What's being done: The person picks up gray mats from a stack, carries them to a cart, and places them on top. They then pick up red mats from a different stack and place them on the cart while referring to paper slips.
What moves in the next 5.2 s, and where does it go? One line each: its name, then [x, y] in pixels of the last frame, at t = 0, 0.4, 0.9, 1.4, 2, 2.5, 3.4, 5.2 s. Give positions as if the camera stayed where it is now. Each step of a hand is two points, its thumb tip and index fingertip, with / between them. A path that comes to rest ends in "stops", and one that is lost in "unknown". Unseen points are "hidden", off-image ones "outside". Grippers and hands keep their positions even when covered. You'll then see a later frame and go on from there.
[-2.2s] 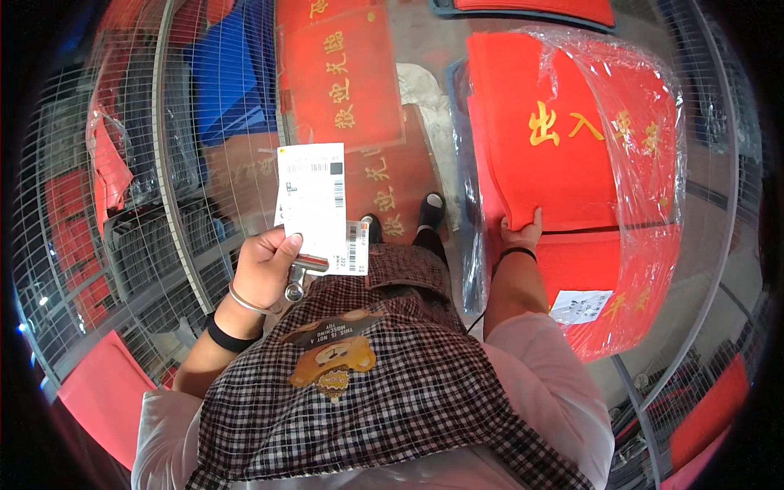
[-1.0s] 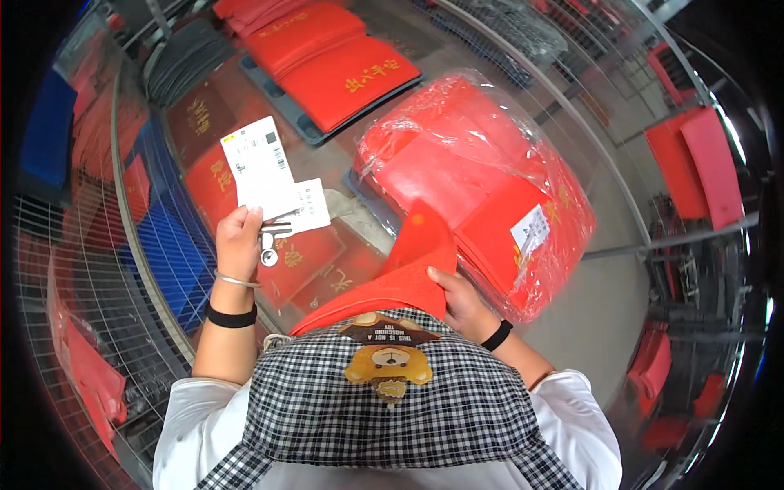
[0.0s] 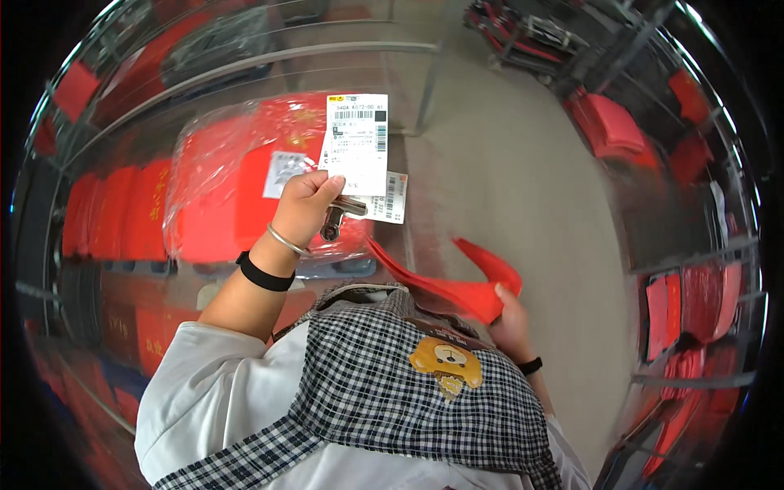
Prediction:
red mat with gold lettering: [459, 292] [486, 275] [511, 257] [529, 255] [587, 271] [568, 277] [659, 287] [532, 179]
paper slips with metal clip: [374, 198] [403, 233] [443, 241] [425, 250] [458, 249] [467, 221] [575, 305] [409, 183]
white paper slip with yellow logo: [355, 141] [375, 183] [442, 219] hidden hidden [459, 204] [581, 274] [428, 175]
left hand: [341, 178]/[349, 192] [357, 220]/[370, 224] [416, 243]/[426, 234] [391, 254]/[398, 250] [437, 253]/[436, 250] [430, 218]/[421, 213] [519, 302]/[521, 291] [397, 194]/[386, 200]
right hand: [498, 288]/[483, 282] [568, 233]/[564, 234] [636, 287]/[617, 268] [628, 258]/[623, 239] [693, 300]/[687, 271] [688, 313]/[677, 302] unknown

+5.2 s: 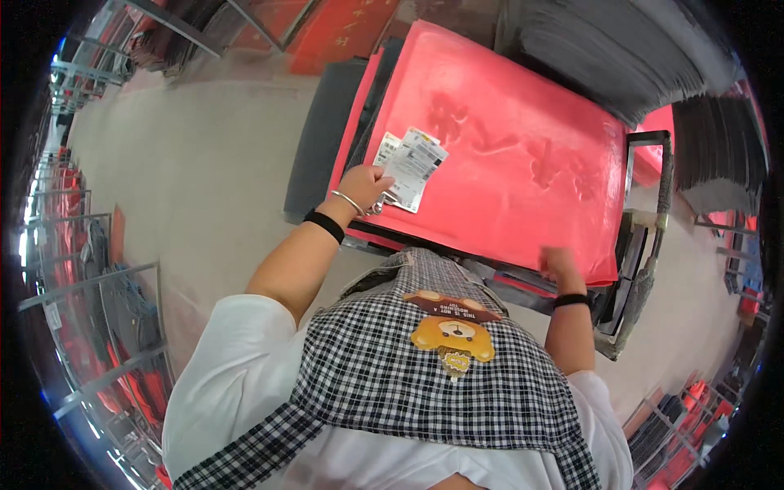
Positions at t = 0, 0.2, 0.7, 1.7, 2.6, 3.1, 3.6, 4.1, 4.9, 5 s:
paper slips with metal clip: [398, 171] [418, 176] [432, 174] [439, 201] [472, 208] [476, 209] [471, 218] [464, 224] [461, 235] [460, 230]
white paper slip with yellow logo: [416, 162] [438, 168] [463, 202] hidden hidden hidden hidden hidden hidden hidden
white paper slip with orange logo: hidden hidden hidden hidden [486, 190] [488, 193] [539, 177] [515, 174] [483, 187] [483, 188]
left hand: [387, 183]/[376, 190] [414, 187]/[403, 192] [432, 184]/[419, 191] [423, 220]/[428, 212] [464, 239]/[448, 152] [472, 234]/[466, 164] [467, 238]/[468, 227] [446, 216]/[458, 220] [446, 224]/[447, 231] [451, 228]/[448, 235]
right hand: [535, 253]/[535, 261] [478, 189]/[491, 153] [483, 203]/[480, 198] [504, 240]/[494, 237] [490, 229]/[484, 212] [484, 233]/[474, 205] [525, 196]/[521, 186] [505, 210]/[499, 195] [489, 208]/[484, 195] [489, 209]/[487, 196]

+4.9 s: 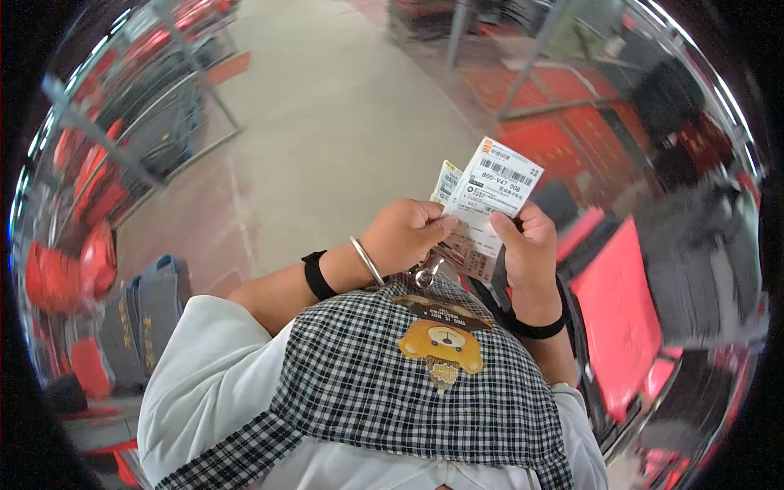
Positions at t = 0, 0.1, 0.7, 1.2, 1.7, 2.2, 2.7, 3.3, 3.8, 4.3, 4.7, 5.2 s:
paper slips with metal clip: [463, 239] [463, 233] [416, 229] [334, 195] [395, 207] [361, 218] [376, 216] [256, 303] [342, 224] [300, 309] [324, 311] [358, 312]
white paper slip with orange logo: [492, 190] [493, 191] [432, 170] [312, 134] [387, 137] [356, 164] [386, 175] [363, 195] [350, 207] hidden hidden hidden
clear plastic wrap: hidden hidden hidden hidden hidden [366, 22] [366, 22] [366, 22] [366, 22] [534, 195] [513, 192] [496, 191]
left hand: [449, 225]/[448, 232] [453, 230]/[449, 237] [399, 220]/[402, 227] [301, 179]/[313, 184] [361, 184]/[373, 187] [338, 205]/[341, 213] [363, 202]/[359, 208] [251, 316]/[248, 313] [330, 226]/[327, 230] [282, 329]/[275, 332] [361, 324]/[353, 332] [366, 319]/[358, 327]
right hand: [497, 214]/[493, 200] [497, 215]/[496, 200] [503, 244]/[502, 246] [483, 285]/[483, 286] [540, 305]/[537, 311] [516, 258]/[514, 262] [506, 324]/[504, 329] [515, 281]/[513, 287] [505, 299]/[505, 306] [538, 242]/[534, 247] [517, 198]/[516, 198] [514, 190]/[509, 196]

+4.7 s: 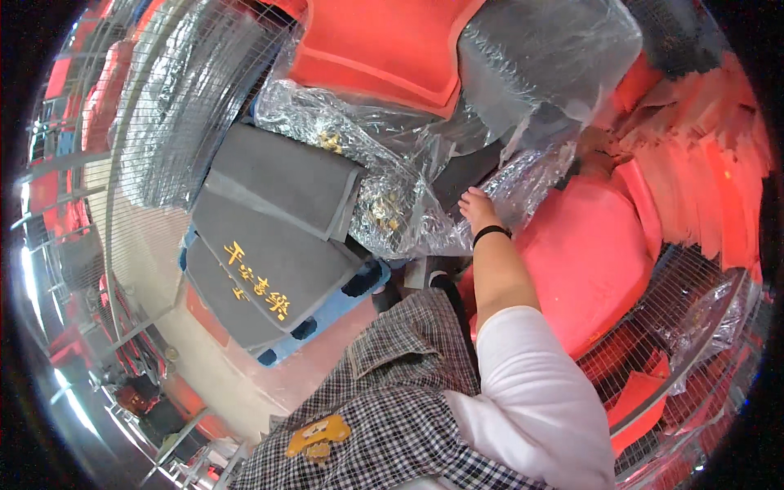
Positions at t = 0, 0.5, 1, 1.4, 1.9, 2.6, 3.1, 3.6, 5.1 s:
gray mat with gold lettering: [463, 175] [462, 165] [468, 150] [445, 159] [436, 326] outside outside outside outside
paper slips with metal clip: [266, 397] [283, 403] [282, 397] [287, 417] [328, 462] outside outside outside hidden
clear plastic wrap: [435, 214] [426, 190] [426, 190] [426, 190] [426, 190] hidden hidden hidden hidden
left hand: [284, 418]/[283, 421] [287, 414]/[285, 417] [278, 414]/[277, 417] [287, 439]/[284, 438] [334, 476]/[335, 475] outside outside outside outside
right hand: [464, 191]/[466, 186] [466, 166]/[464, 171] [449, 158]/[461, 165] [423, 181]/[441, 194] outside unknown

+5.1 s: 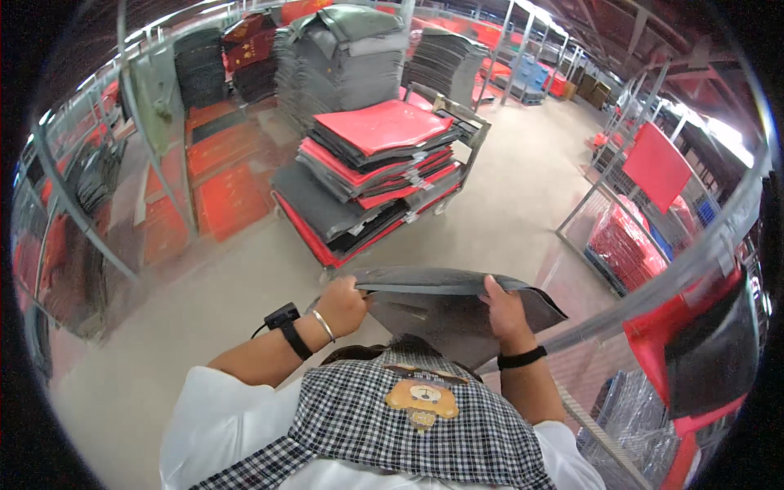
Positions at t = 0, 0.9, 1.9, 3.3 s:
gray mat with gold lettering: [447, 309] [467, 93] [495, 139] [419, 172]
paper slips with metal clip: hidden [409, 131] [433, 179] [372, 185]
white paper slip with orange logo: hidden hidden [424, 159] [446, 230]
left hand: [361, 303]/[360, 299] [402, 151]/[401, 150] [423, 176]/[421, 183] [366, 184]/[367, 189]
right hand: [485, 279]/[480, 275] [446, 61]/[444, 52] [564, 159]/[559, 162] [450, 230]/[451, 231]

